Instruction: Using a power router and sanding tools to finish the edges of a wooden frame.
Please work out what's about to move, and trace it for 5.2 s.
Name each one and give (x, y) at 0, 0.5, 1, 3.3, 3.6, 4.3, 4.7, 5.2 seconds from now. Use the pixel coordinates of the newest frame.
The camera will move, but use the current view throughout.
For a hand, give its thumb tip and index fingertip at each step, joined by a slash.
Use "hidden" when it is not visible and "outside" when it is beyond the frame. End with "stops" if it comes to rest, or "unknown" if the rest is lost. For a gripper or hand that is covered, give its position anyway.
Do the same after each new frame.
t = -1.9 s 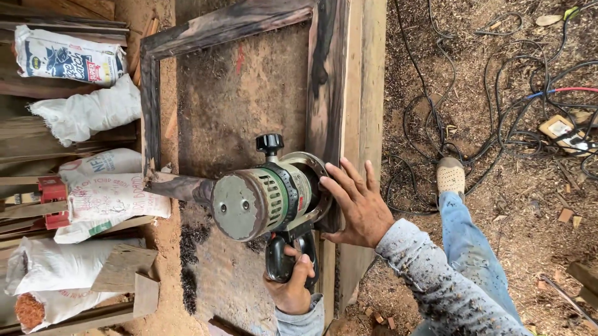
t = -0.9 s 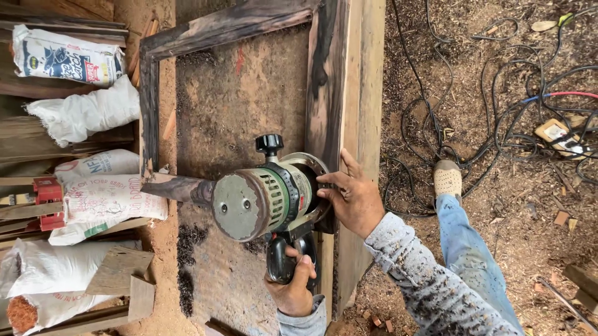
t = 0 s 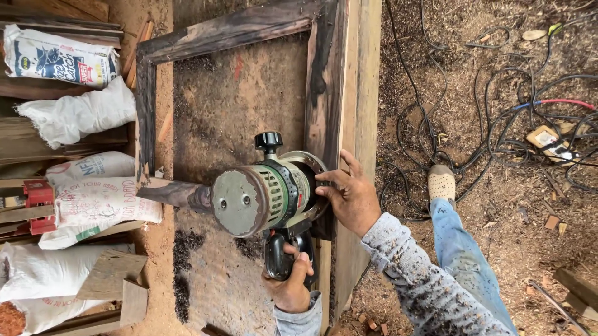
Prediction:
green power router with black handles: (264, 197) (265, 194) (267, 186) (280, 239) (287, 210) (277, 168) (262, 163) (258, 187)
left hand: (302, 255)/(294, 250) (302, 254)/(295, 249) (303, 248)/(296, 242) (290, 240)/(280, 239) (290, 237)/(281, 224) (303, 238)/(285, 216) (293, 231)/(286, 226) (303, 247)/(294, 243)

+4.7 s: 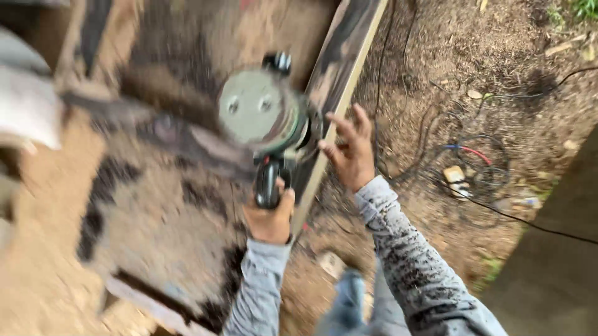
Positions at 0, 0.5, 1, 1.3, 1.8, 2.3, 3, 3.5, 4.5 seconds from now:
green power router with black handles: (269, 117) (265, 138) (270, 138) (273, 138) (276, 134) (279, 132) (278, 129) (284, 122) (282, 111)
left hand: (289, 191)/(282, 186) (298, 208)/(290, 202) (301, 210)/(293, 203) (304, 209)/(295, 202) (306, 207)/(298, 200) (306, 205)/(298, 198) (306, 200)/(299, 193) (304, 199)/(297, 193) (305, 190)/(299, 182)
right hand: (322, 145)/(334, 117) (322, 146)/(324, 132) (328, 146)/(332, 133) (331, 144)/(332, 133) (333, 142)/(335, 131) (333, 143)/(336, 131) (333, 139)/(337, 127) (335, 137)/(339, 125) (335, 129)/(341, 116)

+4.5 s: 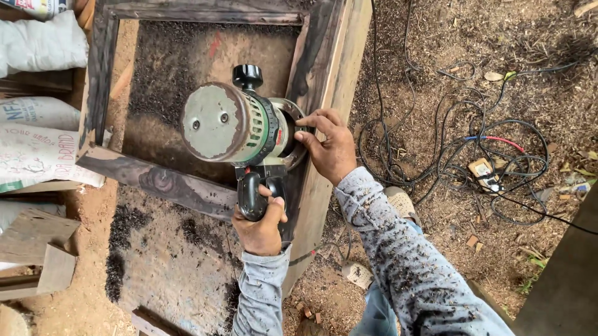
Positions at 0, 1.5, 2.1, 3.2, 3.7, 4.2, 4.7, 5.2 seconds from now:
green power router with black handles: (239, 126) (240, 121) (241, 117) (242, 112) (242, 111) stops
left hand: (277, 200)/(270, 194) (278, 194)/(269, 187) (278, 190)/(270, 184) (279, 187)/(272, 180) (278, 185)/(271, 178) (279, 183)/(271, 176) stops
right hand: (298, 135)/(302, 121) (298, 129)/(301, 117) (299, 128)/(301, 114) (300, 125)/(302, 112) (300, 123)/(303, 111) stops

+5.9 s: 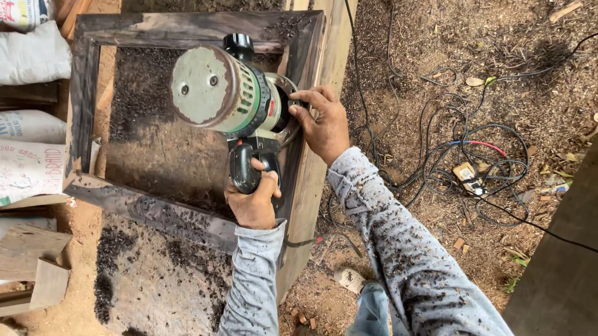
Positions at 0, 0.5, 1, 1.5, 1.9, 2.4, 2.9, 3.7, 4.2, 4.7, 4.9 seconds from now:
green power router with black handles: (230, 95) (228, 97) (229, 96) (226, 94) (224, 91) (223, 90) (222, 85) (220, 80) stops
left hand: (270, 177)/(261, 168) (270, 176)/(261, 168) (270, 174)/(261, 166) (269, 174)/(259, 165) (267, 172)/(259, 164) (267, 171)/(258, 163) (267, 170)/(258, 161) stops
right hand: (291, 111)/(293, 97) (291, 111)/(292, 97) (291, 110)/(293, 96) (290, 109)/(292, 94) (290, 108)/(291, 93) (290, 106)/(292, 92) (289, 104)/(291, 89) stops

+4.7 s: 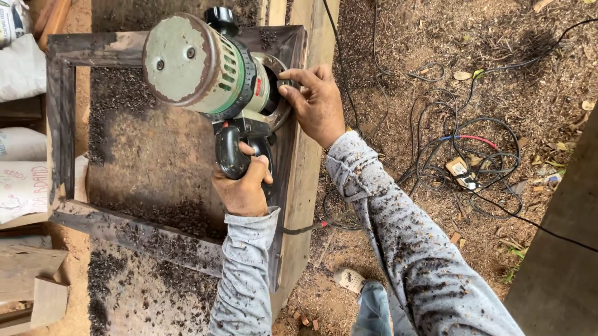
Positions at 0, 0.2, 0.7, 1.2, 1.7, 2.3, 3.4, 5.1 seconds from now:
green power router with black handles: (210, 72) (210, 70) (212, 64) (209, 68) (208, 67) (207, 67) (202, 69) (231, 147)
right hand: (283, 90)/(284, 74) (283, 89)/(283, 74) (284, 87)/(285, 71) (284, 84)/(283, 69) (284, 84)/(284, 69) (283, 82)/(283, 67) (277, 83)/(278, 68) (285, 145)/(281, 126)

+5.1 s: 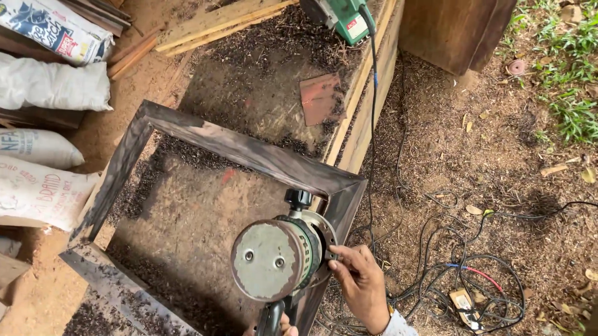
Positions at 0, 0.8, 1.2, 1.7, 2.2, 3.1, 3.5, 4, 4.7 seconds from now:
green power router with black handles: (280, 254) (282, 256) (285, 223) (288, 209) (293, 205) (329, 217) (324, 221) (322, 227) (319, 240)
right hand: (331, 265)/(332, 247) (325, 265)/(327, 249) (332, 237)/(337, 223) (340, 226)/(346, 213) (342, 225)/(349, 213) (359, 236)/(363, 224) (355, 241)/(359, 227) (355, 247)/(359, 236) (338, 293)/(363, 239)

